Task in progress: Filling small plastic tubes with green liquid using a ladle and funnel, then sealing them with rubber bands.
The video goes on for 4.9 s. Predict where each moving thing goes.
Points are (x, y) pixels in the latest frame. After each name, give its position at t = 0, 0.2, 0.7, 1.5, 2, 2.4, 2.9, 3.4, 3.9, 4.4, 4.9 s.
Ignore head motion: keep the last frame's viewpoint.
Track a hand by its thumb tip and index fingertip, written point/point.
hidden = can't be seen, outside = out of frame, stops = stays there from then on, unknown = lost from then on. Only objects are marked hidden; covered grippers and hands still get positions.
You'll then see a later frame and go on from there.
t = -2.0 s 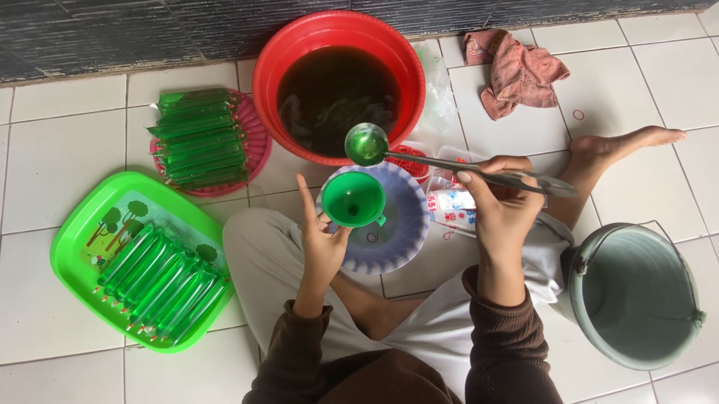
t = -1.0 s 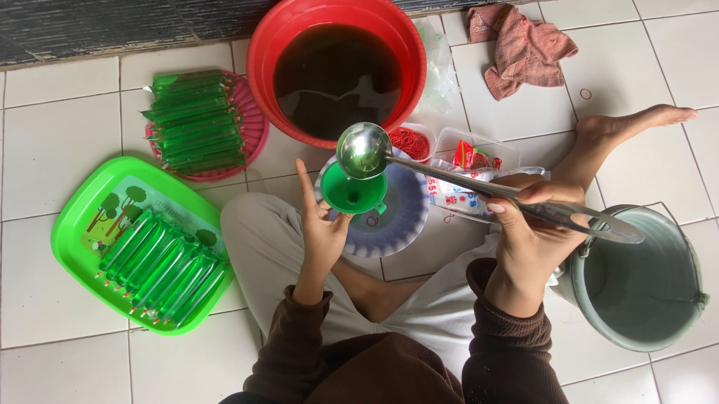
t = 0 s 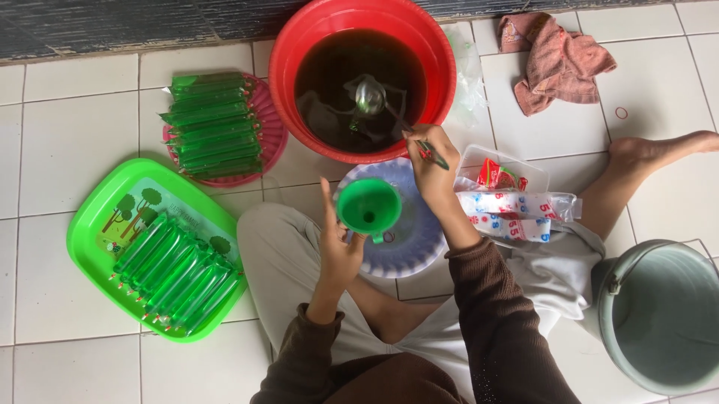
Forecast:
metal ladle: (400, 121) (409, 90) (437, 172) (389, 257) stops
green plastic funnel: (368, 206) (377, 213) (365, 207) (383, 199) (462, 188) (411, 221) (407, 235) stops
plastic tube of green liquid: hidden hidden hidden hidden (383, 243) (373, 227) (363, 190) (358, 178) (378, 196) (392, 241) (363, 198)
left hand: (363, 221)/(318, 183) (370, 224)/(326, 180) (381, 224)/(326, 173) (382, 219)/(342, 175) (394, 232)/(348, 177) (379, 213)/(333, 164) (379, 161)/(341, 114) (373, 140)/(342, 103) (382, 177)/(366, 136) (402, 214)/(388, 176) (381, 164)/(369, 132)
right hand: (403, 129)/(408, 135) (409, 125)/(410, 132) (440, 184)/(444, 192) (440, 261)/(428, 251) (462, 222)/(463, 231) (422, 237)/(418, 224) (373, 180)/(363, 168) (368, 155)/(355, 148) (388, 186)/(388, 166) (398, 228)/(403, 198) (369, 179)/(358, 171)

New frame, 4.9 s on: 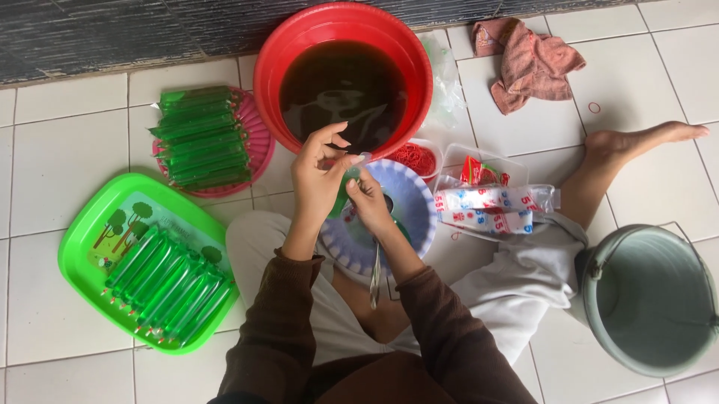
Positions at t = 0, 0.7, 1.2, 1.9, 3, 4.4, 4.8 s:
plastic tube of green liquid: (344, 190) (346, 162) (364, 181) (386, 241) (387, 249) (384, 261) (389, 286)
left hand: (358, 155)/(344, 124) (359, 125)/(347, 103) (372, 157)/(363, 149) (414, 225)/(410, 196) (400, 239)/(395, 248) (374, 218)/(373, 227) (383, 238)/(382, 244)
right hand: (350, 173)/(339, 166) (353, 153)/(342, 144) (379, 171)/(380, 155) (387, 225)/(399, 215) (367, 261)/(400, 234) (384, 291)/(372, 243) (396, 264)/(360, 292)

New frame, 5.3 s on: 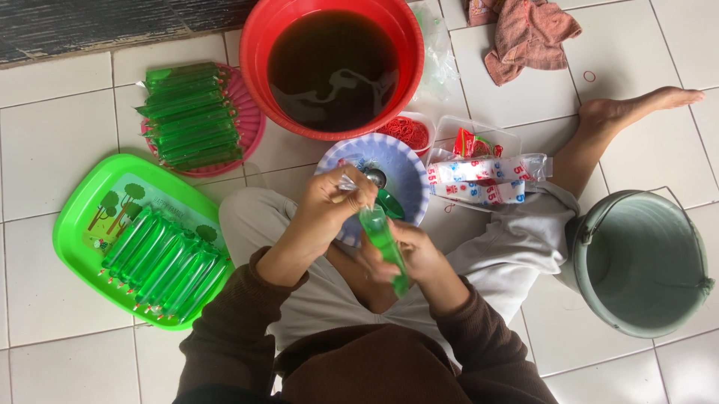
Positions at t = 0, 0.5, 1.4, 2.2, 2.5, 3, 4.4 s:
plastic tube of green liquid: (383, 244) (375, 211) (380, 160) (378, 185) (387, 182) (392, 200) (400, 216)
red rubber band: hidden hidden hidden hidden (406, 139) (388, 181) (396, 188)
left hand: (373, 190)/(372, 196) (365, 180)/(364, 185) (396, 148)/(402, 156) (383, 160)/(395, 173) (384, 153)/(392, 160) (394, 185)/(392, 186) (387, 176)/(393, 186)
right hand: (389, 217)/(379, 261) (382, 228)/(364, 219) (418, 132)/(418, 130) (414, 122)/(416, 121) (412, 137)/(411, 130) (392, 177)/(385, 181) (419, 185)/(411, 203)

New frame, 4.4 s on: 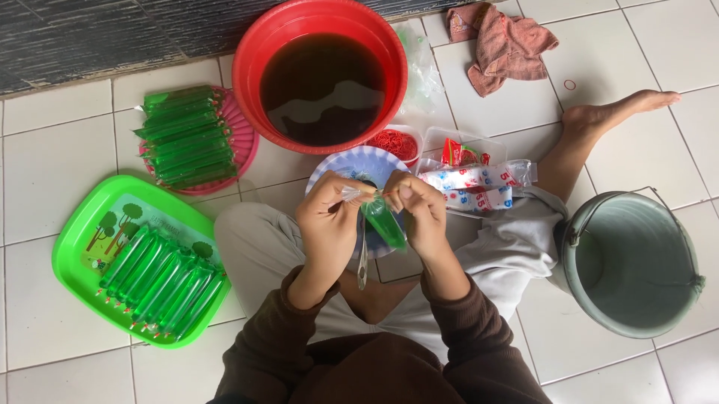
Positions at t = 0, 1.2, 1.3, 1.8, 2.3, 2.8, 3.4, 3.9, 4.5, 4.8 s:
plastic tube of green liquid: (383, 221) (375, 249) (377, 225) (351, 191) (346, 220) (339, 220) (345, 225) (348, 233) (354, 230) (351, 225)
red rubber band: (380, 195) (384, 217) (381, 216) (368, 213) (357, 210) (357, 222) (357, 235) hidden hidden hidden
left hand: (367, 183)/(373, 193) (377, 193)/(386, 206) (384, 204)/(381, 206) (364, 205)/(362, 199) (328, 182)/(330, 194) (367, 217)/(366, 231) (346, 237)/(347, 224) (346, 239)/(357, 229) (371, 240)/(366, 230) (370, 242)/(355, 230)
right hand: (401, 191)/(396, 209) (404, 232)/(387, 249) (387, 232)/(370, 235) (355, 226)/(348, 217) (399, 233)/(382, 247) (361, 236)/(353, 224) (358, 235)/(361, 235) (367, 238)/(369, 240) (364, 237)/(358, 232) (365, 232)/(362, 228)

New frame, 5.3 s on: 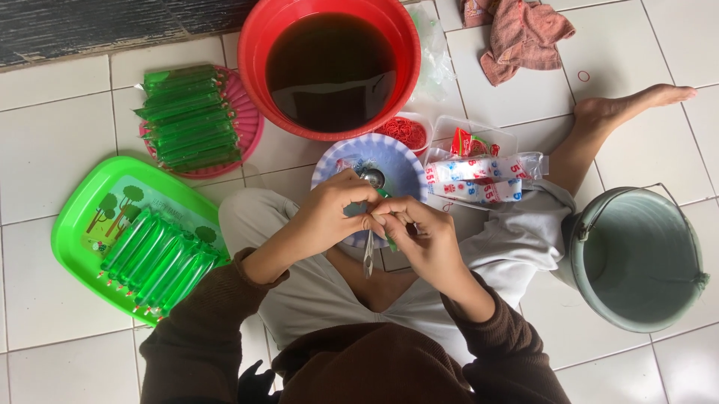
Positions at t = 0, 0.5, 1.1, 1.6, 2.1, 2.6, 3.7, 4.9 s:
plastic tube of green liquid: (386, 230) (377, 198) (388, 216) (388, 207) (381, 202) (371, 237) (369, 210) (376, 216)
red rubber band: hidden (376, 199) (385, 197) (399, 193) (391, 208) (384, 222) (374, 203) (361, 204)
left hand: (388, 227)/(375, 216) (366, 180)/(362, 183) (379, 196)/(374, 188) (388, 201)/(374, 190) (385, 196)/(380, 176) (359, 213)/(361, 224) (365, 203)/(351, 223) (359, 197)/(358, 202)
right hand: (377, 217)/(372, 216) (401, 213)/(402, 205) (383, 195)/(408, 174) (391, 190)/(417, 182) (421, 202)/(409, 170) (426, 215)/(418, 239) (392, 215)/(397, 187) (408, 212)/(388, 188)

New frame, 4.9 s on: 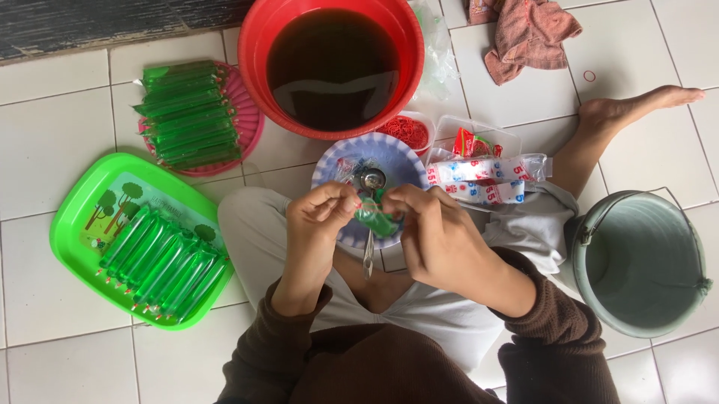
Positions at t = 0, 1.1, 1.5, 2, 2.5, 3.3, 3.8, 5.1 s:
plastic tube of green liquid: (375, 219) (366, 219) (362, 219) (354, 201) (190, 223) (149, 273) (166, 273) hidden
red rubber band: (361, 205) (362, 203) (363, 202) (326, 189) (164, 238) hidden hidden hidden
left hand: (358, 197)/(358, 202) (355, 205)/(332, 211) (352, 203)/(332, 211) (312, 186)/(303, 190) (150, 246)/(152, 239) (174, 259)/(145, 258) (358, 194)/(350, 169) (496, 201)/(495, 190)
right hand: (408, 215)/(388, 190) (382, 227)/(345, 212) (390, 217)/(383, 194) (408, 179)/(384, 173) (257, 207)/(269, 192) (194, 241)/(167, 224) (403, 160)/(388, 151) (542, 172)/(553, 170)

